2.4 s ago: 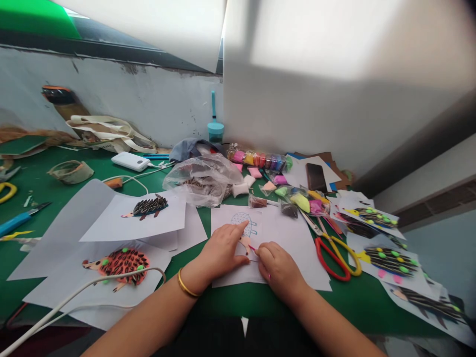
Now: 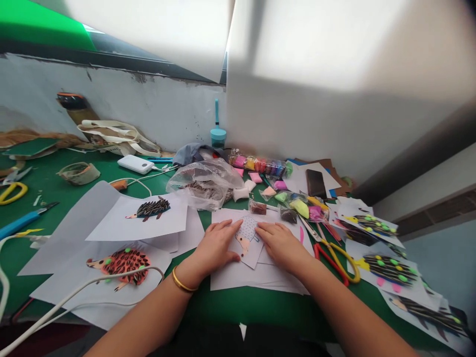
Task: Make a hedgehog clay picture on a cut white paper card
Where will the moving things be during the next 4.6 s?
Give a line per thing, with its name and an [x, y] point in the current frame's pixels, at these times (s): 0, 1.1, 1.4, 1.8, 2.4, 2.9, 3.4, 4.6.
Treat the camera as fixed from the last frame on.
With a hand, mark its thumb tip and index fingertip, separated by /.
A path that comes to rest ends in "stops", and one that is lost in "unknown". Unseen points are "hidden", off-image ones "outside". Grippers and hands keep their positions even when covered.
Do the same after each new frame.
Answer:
white paper card with hedgehog drawing: [249, 239] [253, 223] [255, 220] stops
small bag of light green clay: [281, 196] [281, 196] [281, 196] [281, 196] [281, 196] [281, 196] [281, 195] [252, 220]
left hand: [238, 256]/[242, 222] [240, 244]/[248, 217] [242, 237]/[247, 215] [242, 236]/[248, 215] [245, 232]/[247, 213] [246, 242]/[248, 213] [246, 241]/[248, 214] [247, 218]/[245, 223]
right hand: [268, 240]/[254, 231] [269, 222]/[265, 221] [269, 221]/[265, 221] [270, 222]/[264, 220] [270, 222]/[264, 220] [269, 221]/[263, 220] [278, 195]/[286, 193] [251, 224]/[249, 218]

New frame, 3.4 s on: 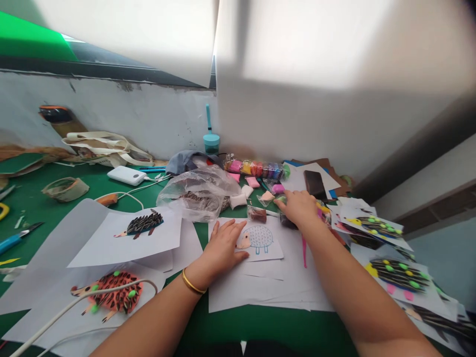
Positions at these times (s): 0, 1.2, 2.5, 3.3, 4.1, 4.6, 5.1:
small bag of light green clay: [280, 200] [251, 231] [245, 222] [247, 227] stops
left hand: [245, 254]/[247, 224] [246, 230]/[244, 235] [249, 234]/[240, 239] [249, 237]/[246, 245] [251, 239]/[246, 247] [246, 234]/[244, 246] [251, 239]/[243, 248]
right hand: [277, 201]/[285, 198] [250, 236]/[248, 229] [244, 243]/[249, 238] [252, 238]/[255, 247] [254, 241]/[257, 250] [249, 241]/[254, 249] [247, 242]/[250, 251]

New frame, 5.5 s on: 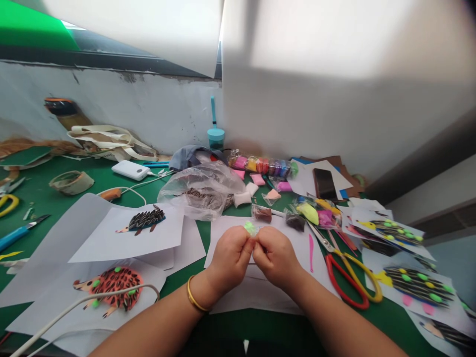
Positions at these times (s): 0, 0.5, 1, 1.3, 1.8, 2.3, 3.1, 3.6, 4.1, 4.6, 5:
small bag of light green clay: [250, 228] [256, 237] [258, 235] [259, 236] [259, 234] [262, 241] [257, 241] [241, 217] [234, 208] stops
small bag of magenta clay: [326, 218] [326, 218] [326, 218] [326, 218] [326, 218] [326, 218] [326, 218] [326, 219] [330, 210] [253, 231] [252, 238]
left hand: [252, 240]/[248, 251] [246, 234]/[240, 238] [249, 236]/[252, 234] [252, 236]/[253, 235] [250, 234]/[248, 226] [251, 236]/[248, 235] [250, 231]/[247, 236] [239, 224]/[240, 213] [239, 228]/[243, 213] [248, 235]/[250, 228] [260, 250]/[259, 232]
right hand: [257, 242]/[263, 254] [252, 247]/[254, 228] [255, 237]/[254, 230] [255, 237]/[253, 232] [254, 238]/[257, 228] [263, 229]/[264, 233] [262, 230]/[261, 234] [334, 222]/[320, 213] [336, 210]/[328, 204] [257, 232]/[254, 212] [260, 230]/[256, 214]

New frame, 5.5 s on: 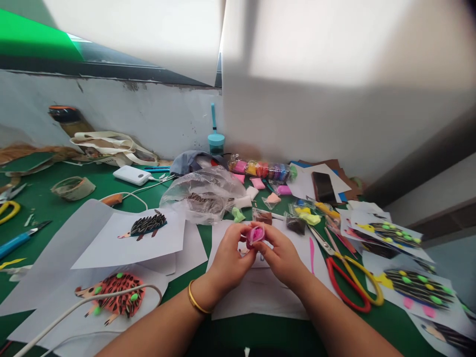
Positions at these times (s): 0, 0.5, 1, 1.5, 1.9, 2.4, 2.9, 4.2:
small bag of magenta clay: [257, 235] [253, 238] [251, 239] [252, 239] [252, 240] [283, 206] stops
left hand: [255, 246]/[254, 233] [248, 238]/[252, 233] [248, 237]/[249, 238] [249, 237]/[249, 238] [240, 227]/[239, 235] [247, 233]/[246, 237] [250, 234]/[250, 247] [250, 235]/[252, 250]
right hand: [254, 243]/[250, 226] [252, 243]/[246, 234] [249, 246]/[243, 237] [250, 245]/[243, 234] [252, 246]/[246, 230] [285, 207]/[285, 196] [252, 243]/[249, 238] [253, 243]/[249, 242]

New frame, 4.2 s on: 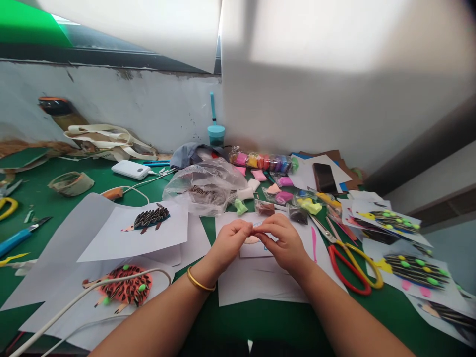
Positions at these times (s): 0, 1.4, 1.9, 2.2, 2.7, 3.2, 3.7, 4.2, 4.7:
left hand: [254, 224]/[256, 239] [240, 233]/[248, 225] [241, 233]/[246, 225] stops
right hand: [258, 232]/[253, 232] [271, 228]/[271, 237] [273, 225]/[271, 235] [269, 228]/[267, 232] [263, 234]/[268, 238] [251, 252]/[251, 254] [258, 248]/[249, 246] [265, 263]/[253, 254] [262, 264]/[253, 253]

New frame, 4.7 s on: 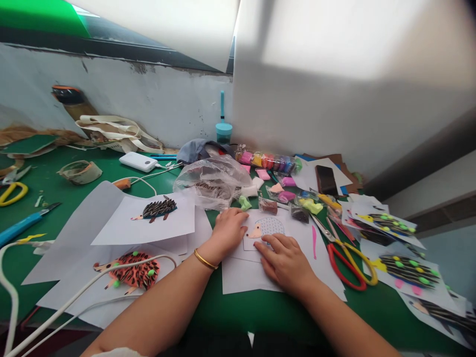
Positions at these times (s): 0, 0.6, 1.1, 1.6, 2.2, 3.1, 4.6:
right hand: [265, 257]/[256, 246] [264, 258]/[256, 250] [261, 257]/[254, 247] [270, 249]/[259, 242] [266, 253]/[258, 246] [269, 251]/[258, 242] [264, 250]/[254, 238]

